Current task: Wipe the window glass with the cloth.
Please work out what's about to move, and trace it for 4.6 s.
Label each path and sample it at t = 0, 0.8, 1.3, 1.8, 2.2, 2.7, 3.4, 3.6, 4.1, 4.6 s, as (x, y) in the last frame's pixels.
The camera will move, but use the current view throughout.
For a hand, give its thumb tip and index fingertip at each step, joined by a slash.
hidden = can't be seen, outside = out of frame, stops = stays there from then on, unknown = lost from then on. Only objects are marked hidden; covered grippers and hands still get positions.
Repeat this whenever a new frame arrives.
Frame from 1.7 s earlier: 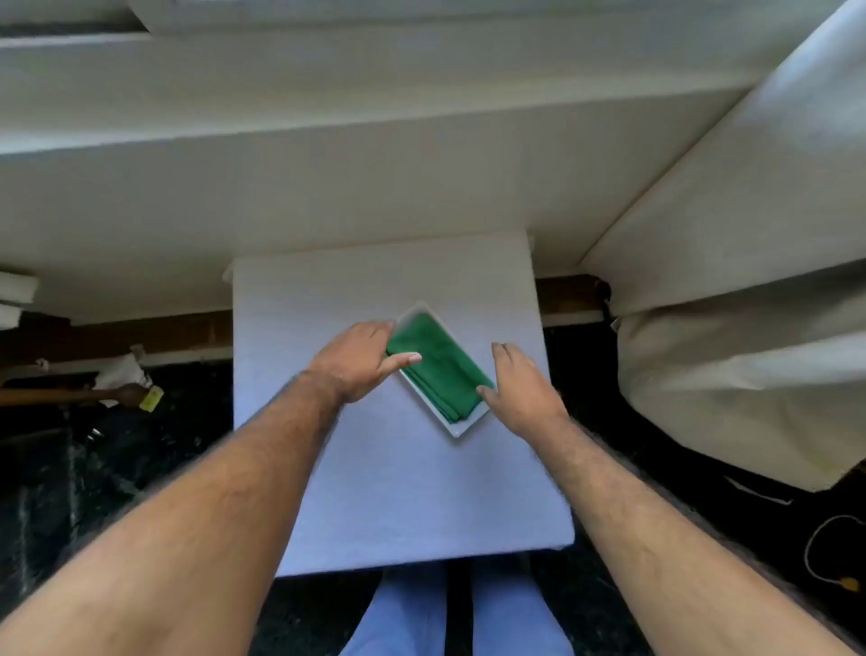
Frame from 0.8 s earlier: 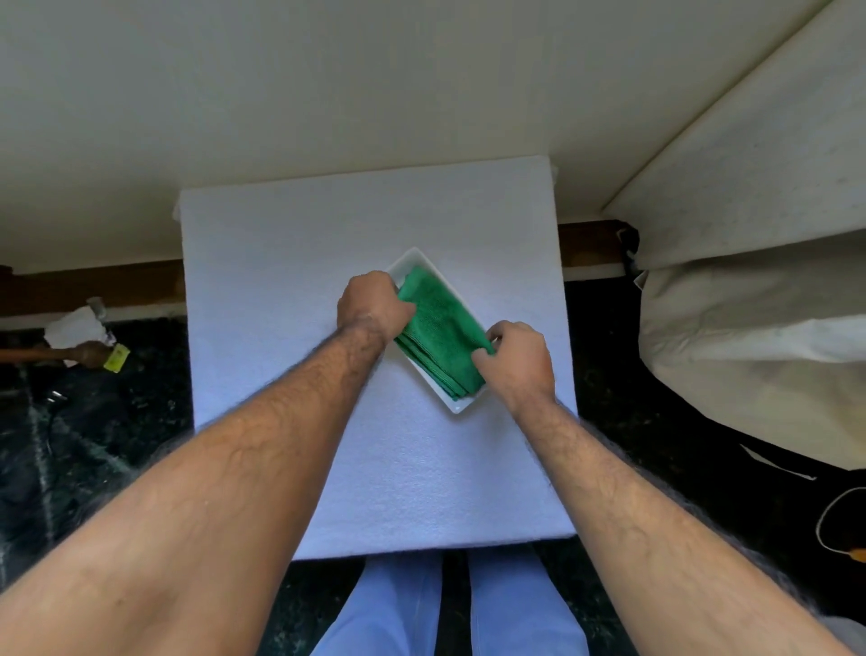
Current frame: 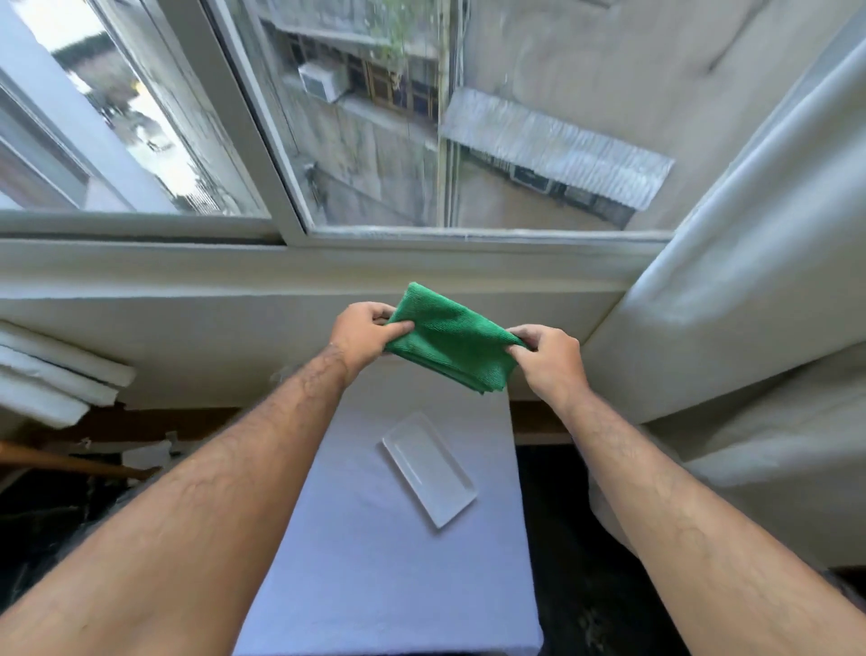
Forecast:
folded green cloth: (453, 338) outside hidden hidden hidden hidden hidden hidden hidden hidden
left hand: (408, 332)/(403, 323) outside unknown
right hand: (509, 350)/(500, 338) outside unknown

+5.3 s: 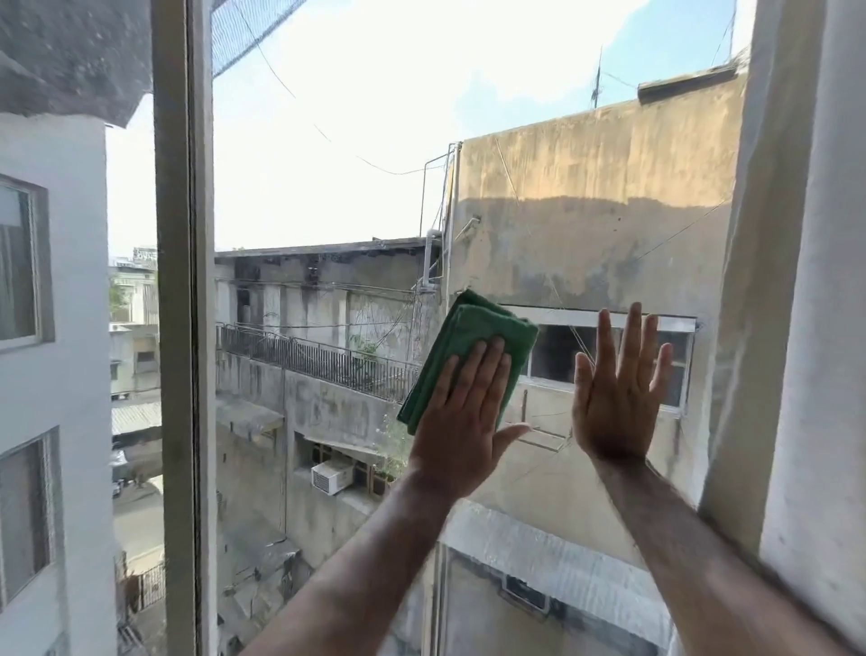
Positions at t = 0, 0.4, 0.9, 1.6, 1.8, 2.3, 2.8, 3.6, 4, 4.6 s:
folded green cloth: (467, 368) (388, 299) (351, 285) (347, 333) (475, 332) (509, 315) (483, 395) (477, 398) (329, 256) (425, 407)
left hand: (524, 419)/(495, 351) (449, 302)/(406, 263) (401, 299)/(365, 259) (422, 337)/(360, 302) (542, 383)/(502, 317) (572, 366)/(535, 300) (543, 458)/(513, 382) (511, 458)/(496, 390) (405, 260)/(347, 231) (439, 380)/(441, 364)

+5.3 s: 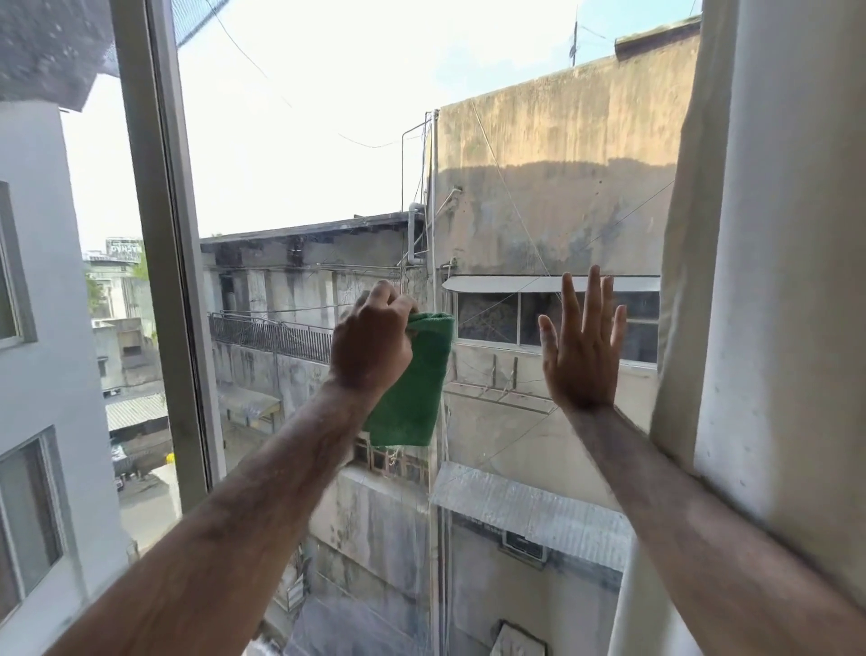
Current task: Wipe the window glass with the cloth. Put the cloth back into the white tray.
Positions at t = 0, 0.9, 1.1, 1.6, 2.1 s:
folded green cloth: (405, 380) (387, 546) outside outside outside
left hand: (400, 324)/(406, 304) (328, 535)/(317, 544) (325, 653)/outside outside outside
right hand: (549, 314)/(577, 277) (431, 544)/(434, 534) (438, 652)/(438, 645) outside outside

